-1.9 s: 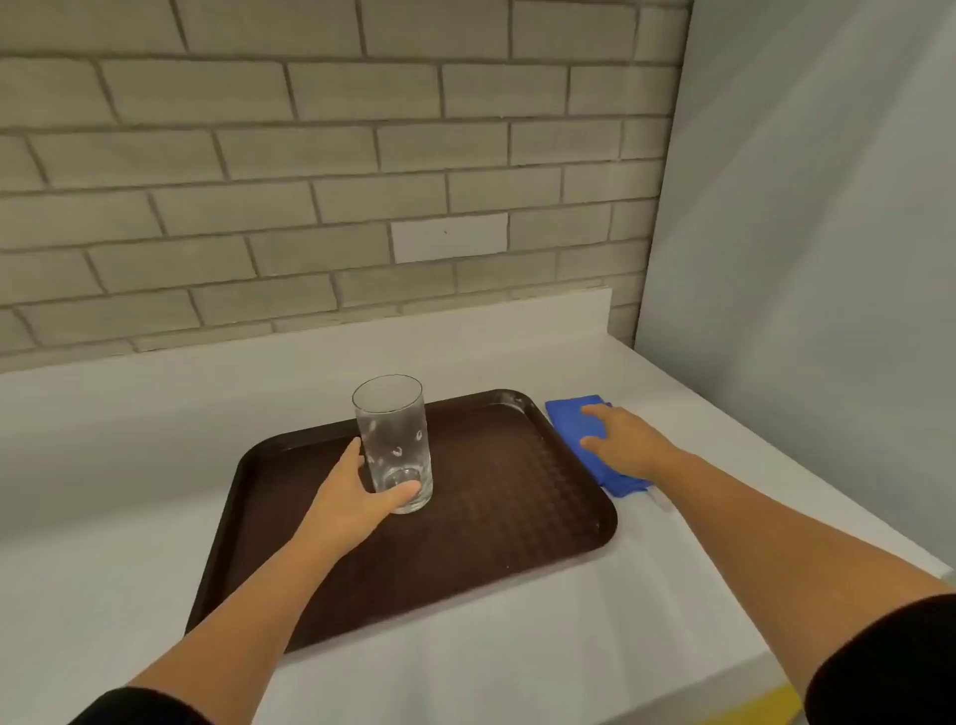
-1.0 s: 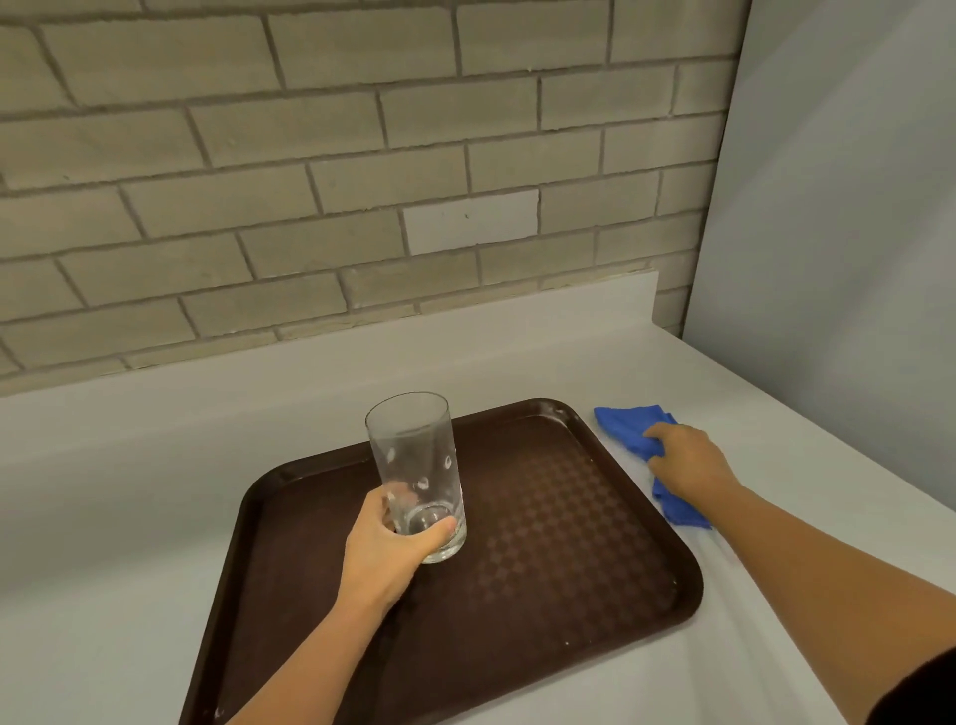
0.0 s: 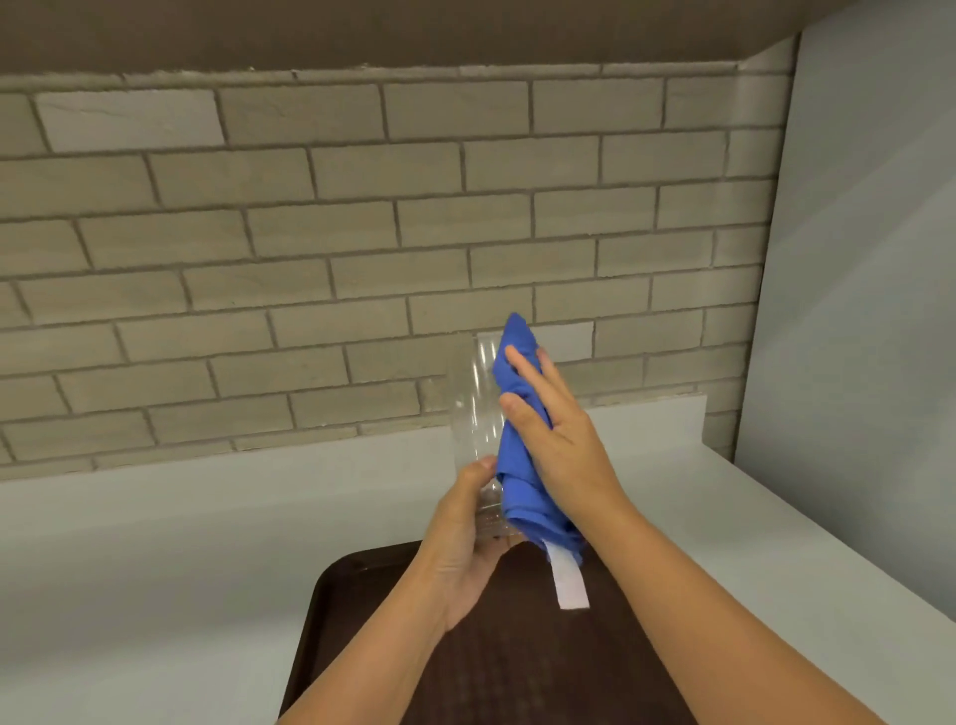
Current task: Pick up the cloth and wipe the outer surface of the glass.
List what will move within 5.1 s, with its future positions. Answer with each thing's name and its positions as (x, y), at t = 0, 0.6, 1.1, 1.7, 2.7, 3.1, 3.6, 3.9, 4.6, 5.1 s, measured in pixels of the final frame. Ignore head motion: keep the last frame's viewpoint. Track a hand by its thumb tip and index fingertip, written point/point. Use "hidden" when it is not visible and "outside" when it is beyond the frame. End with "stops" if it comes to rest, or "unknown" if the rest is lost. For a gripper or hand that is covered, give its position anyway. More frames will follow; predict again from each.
clear drinking glass: (484, 433) (475, 423) (450, 415) (452, 420) (444, 407) (466, 407) (472, 436) (444, 427) (454, 472) (462, 451)
blue cloth with white tag: (521, 445) (515, 426) (489, 398) (485, 441) (484, 461) (506, 463) (530, 478) (489, 482) (448, 417) (481, 393)
left hand: (506, 466)/(544, 468) (490, 446)/(531, 457) (469, 431)/(511, 438) (478, 467)/(484, 460) (464, 475)/(455, 448) (504, 489)/(459, 438) (496, 484)/(508, 475) (484, 455)/(502, 443) (496, 499)/(479, 456) (507, 516)/(460, 449)
right hand: (497, 391)/(503, 336) (501, 373)/(506, 323) (461, 366)/(455, 319) (481, 416)/(457, 374) (472, 398)/(476, 354) (505, 407)/(510, 349) (528, 410)/(512, 384) (489, 473)/(447, 435) (460, 440)/(433, 444) (471, 415)/(446, 420)

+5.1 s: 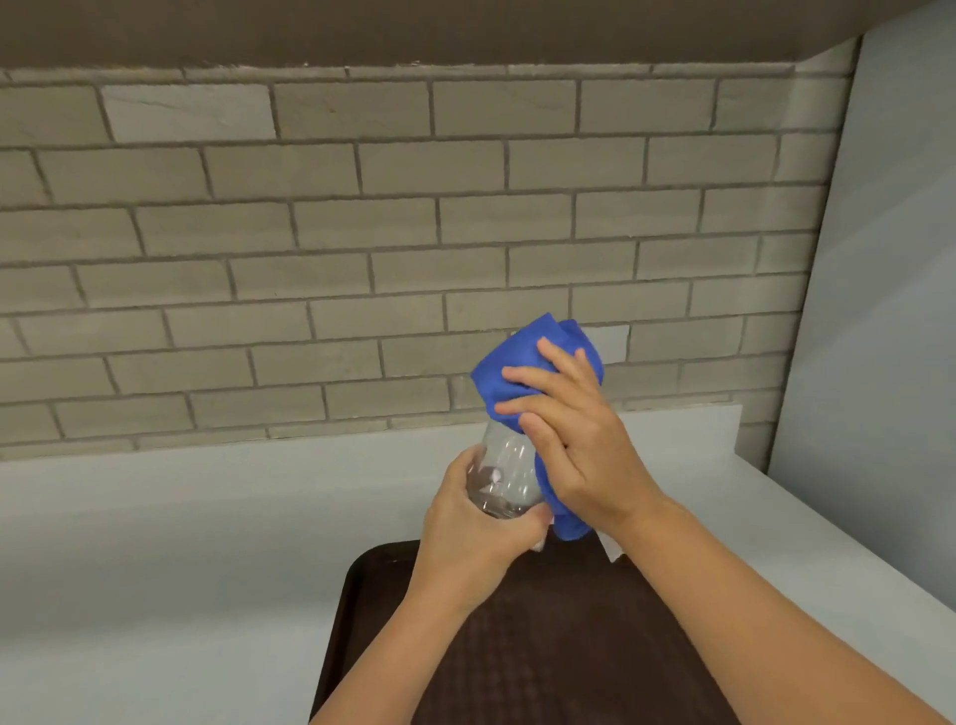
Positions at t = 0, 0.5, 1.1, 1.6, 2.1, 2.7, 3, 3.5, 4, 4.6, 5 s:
clear drinking glass: (511, 448) (548, 386) (507, 439) (480, 398) (505, 392) (554, 402) (491, 396) (496, 387) (513, 409) (485, 448) (476, 450)
blue cloth with white tag: (535, 392) (504, 449) (531, 383) (516, 459) (549, 439) (580, 476) (543, 483) (553, 427) (549, 399) (503, 483) (507, 496)
left hand: (557, 516)/(507, 447) (551, 499)/(517, 448) (549, 494)/(485, 440) (505, 470)/(480, 429) (521, 451)/(513, 417) (555, 446)/(521, 379) (536, 428)/(475, 414) (529, 384)/(550, 383) (523, 412)/(579, 415) (491, 430)/(544, 409) (483, 432)/(544, 418)
right hand: (524, 413)/(496, 417) (507, 497)/(480, 500) (538, 392)/(504, 374) (508, 423)/(510, 378) (565, 378)/(520, 374) (601, 408)/(598, 379) (553, 424)/(544, 384) (548, 344)/(550, 303) (543, 338)/(549, 275) (500, 487)/(470, 419) (504, 474)/(483, 405)

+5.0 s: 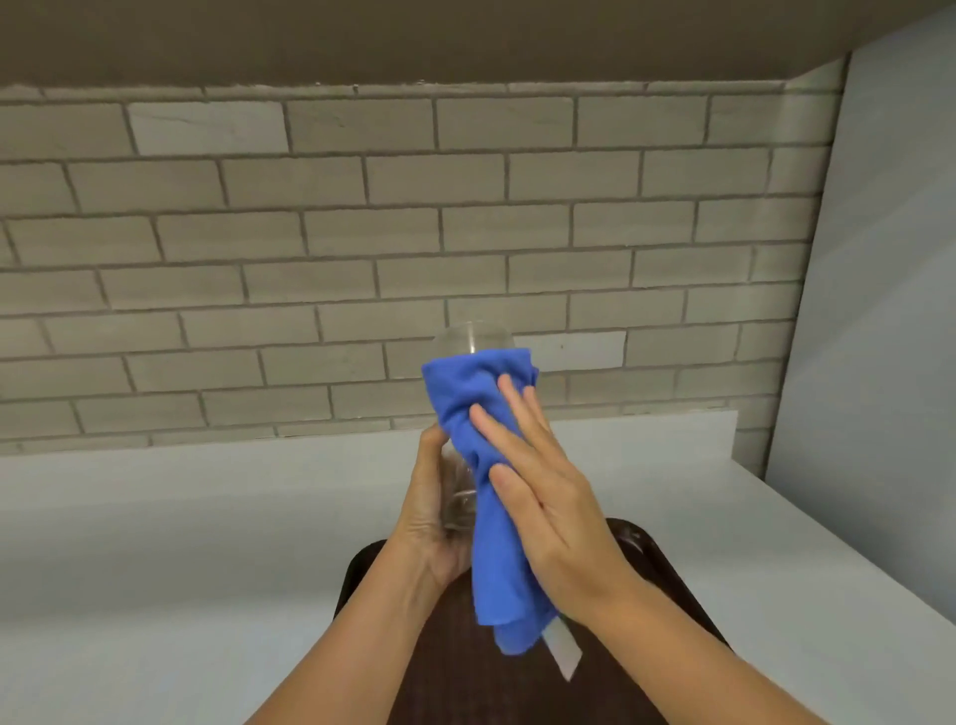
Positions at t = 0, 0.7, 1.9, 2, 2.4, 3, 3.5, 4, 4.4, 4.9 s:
clear drinking glass: (466, 441) (519, 413) (494, 409) (496, 408) (496, 416) (504, 439) (522, 401) (498, 393) (472, 414) (481, 390)
blue cloth with white tag: (491, 481) (546, 514) (501, 385) (514, 399) (507, 388) (513, 397) (536, 537) (517, 532) (484, 392) (519, 430)
left hand: (471, 423)/(531, 413) (534, 425)/(552, 428) (469, 374)/(531, 379) (473, 384)/(532, 400) (482, 396)/(536, 402) (493, 406)/(542, 419) (528, 402)/(539, 392) (535, 414)/(462, 384) (479, 428)/(516, 435) (515, 427)/(523, 424)
right hand: (490, 462)/(471, 398) (562, 437)/(518, 433) (517, 333)/(516, 283) (535, 345)/(531, 303) (507, 331)/(527, 272) (519, 334)/(536, 295) (567, 441)/(527, 443) (532, 450)/(508, 433) (487, 331)/(506, 275) (530, 358)/(523, 325)

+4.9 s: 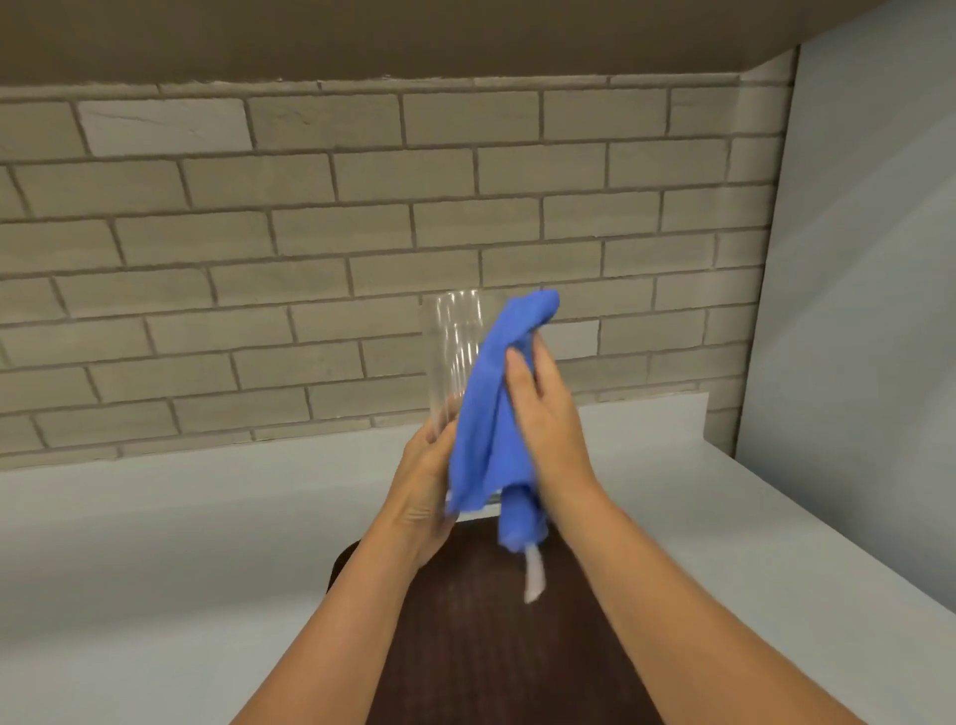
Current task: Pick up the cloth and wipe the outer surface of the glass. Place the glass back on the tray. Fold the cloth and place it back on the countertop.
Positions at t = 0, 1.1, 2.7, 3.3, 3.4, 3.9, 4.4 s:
clear drinking glass: (456, 381) (497, 536) (514, 552) stops
blue cloth with white tag: (494, 419) (632, 473) (573, 423) (553, 442) (562, 444) (670, 460) (643, 484)
left hand: (490, 416)/(499, 413) (532, 564)/(478, 518) (581, 337)/(614, 325) (495, 373)/(519, 347) (490, 380)/(520, 353) (585, 379)/(610, 314) (636, 398)/(633, 386)
right hand: (503, 348)/(494, 316) (668, 411)/(627, 416) (597, 378)/(597, 338) (625, 402)/(631, 389) (630, 403)/(643, 396) (802, 345)/(776, 329) (672, 340)/(648, 338)

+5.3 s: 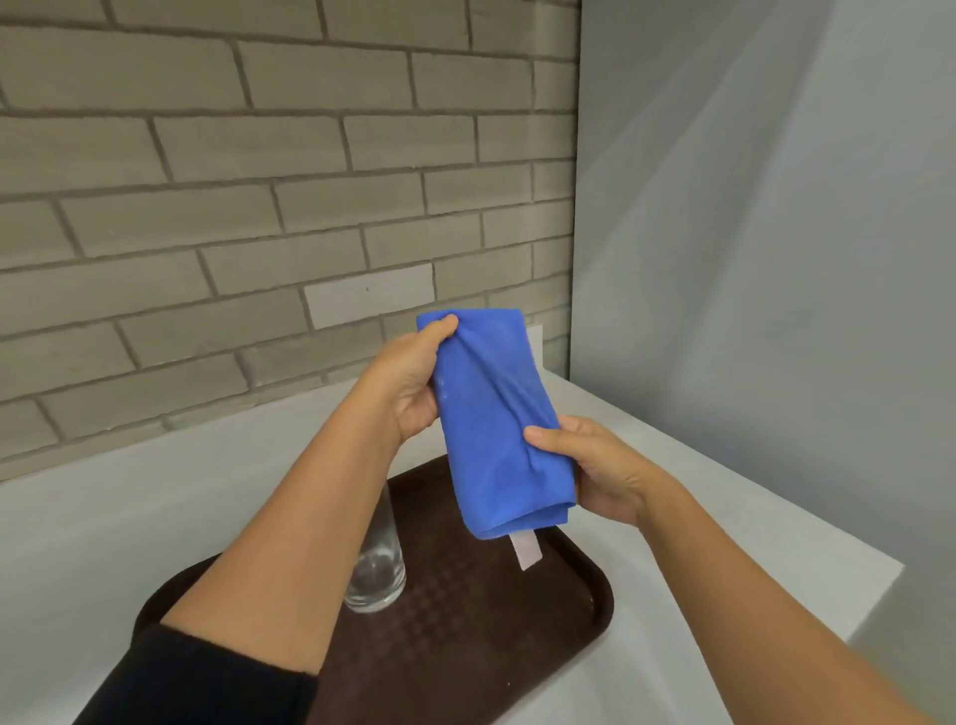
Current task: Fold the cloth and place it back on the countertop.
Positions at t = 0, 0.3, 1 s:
blue cloth with white tag: (497, 423) (529, 444) (551, 453)
left hand: (464, 315)/(478, 321) (480, 355)/(503, 367) (506, 400)/(499, 396)
right hand: (518, 434)/(500, 434) (565, 431)/(531, 443) (572, 485)/(557, 458)

